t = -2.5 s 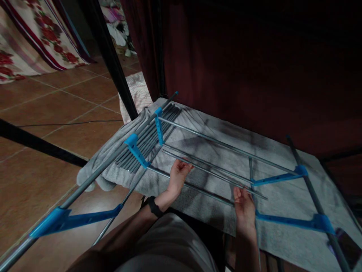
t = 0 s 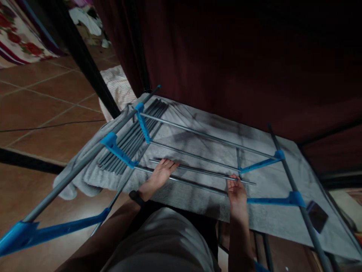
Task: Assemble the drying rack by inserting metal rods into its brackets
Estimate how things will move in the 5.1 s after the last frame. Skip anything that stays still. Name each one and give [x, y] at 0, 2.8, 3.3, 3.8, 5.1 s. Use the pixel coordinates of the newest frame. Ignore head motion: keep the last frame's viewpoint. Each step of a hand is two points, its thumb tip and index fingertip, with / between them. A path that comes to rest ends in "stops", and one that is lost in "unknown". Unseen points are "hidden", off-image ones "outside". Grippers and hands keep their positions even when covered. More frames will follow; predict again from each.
right hand: [237, 179]/[239, 179] [250, 180]/[248, 181] [255, 181]/[250, 180] [252, 180]/[250, 181] [239, 180]/[241, 181]

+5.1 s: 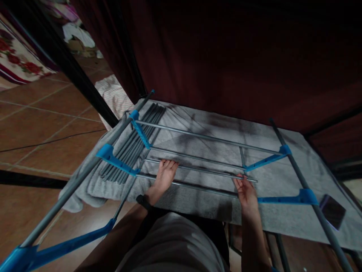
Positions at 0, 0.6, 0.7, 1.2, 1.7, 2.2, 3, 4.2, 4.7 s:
gray metal rod: [201, 169] [205, 171] [205, 171] [204, 172] [210, 172] [208, 169] [205, 168] [194, 165] [185, 161]
left hand: [174, 169]/[180, 165] [180, 172]/[186, 167] [180, 173]/[187, 168] [182, 174]/[188, 169] [178, 171]/[183, 167] [163, 162]/[163, 157] [172, 160]/[170, 161] [190, 165]/[188, 165] [201, 165]/[201, 162]
right hand: [244, 179]/[246, 180] [241, 178]/[243, 178] [238, 177]/[240, 177] [228, 177]/[230, 176] [234, 175]/[235, 177] [234, 176]/[235, 177] [230, 176]/[231, 175] stops

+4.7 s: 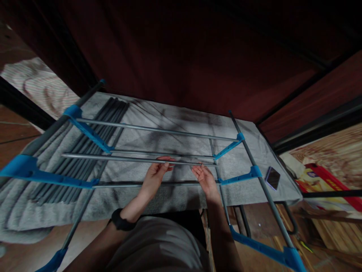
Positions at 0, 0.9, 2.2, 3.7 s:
gray metal rod: [154, 161] [156, 95] [165, 171] [178, 169]
left hand: [169, 163]/[170, 159] [157, 152]/[156, 133] [163, 175]/[167, 173] [137, 174]/[142, 172]
right hand: [202, 166]/[202, 167] [186, 172]/[183, 171] [201, 171]/[201, 169] unknown

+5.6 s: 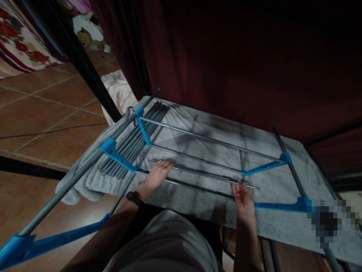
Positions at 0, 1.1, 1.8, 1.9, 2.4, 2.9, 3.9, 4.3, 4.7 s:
gray metal rod: [203, 174] [192, 166] [195, 170] [197, 170] [199, 171] [196, 170] stops
left hand: [168, 169]/[173, 168] [160, 160]/[161, 157] [153, 158]/[156, 156] [153, 158]/[156, 155] [164, 160]/[167, 160] [178, 169]/[180, 168] [175, 169]/[179, 170] [178, 169]/[180, 167] [179, 169]/[180, 166]

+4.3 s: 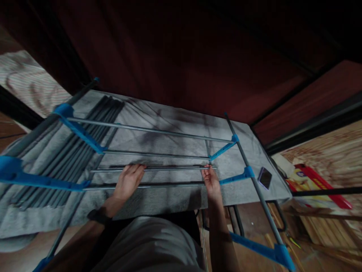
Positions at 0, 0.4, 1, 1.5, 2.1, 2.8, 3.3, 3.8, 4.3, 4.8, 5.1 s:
right hand: [210, 167]/[211, 167] [209, 168]/[211, 167] [212, 166]/[212, 168] [212, 166]/[212, 167] [217, 168]/[214, 167] [217, 168]/[213, 167] [218, 169]/[214, 169] [217, 169]/[214, 171] [217, 169]/[213, 169] [209, 170]/[210, 168] [210, 169]/[211, 168]

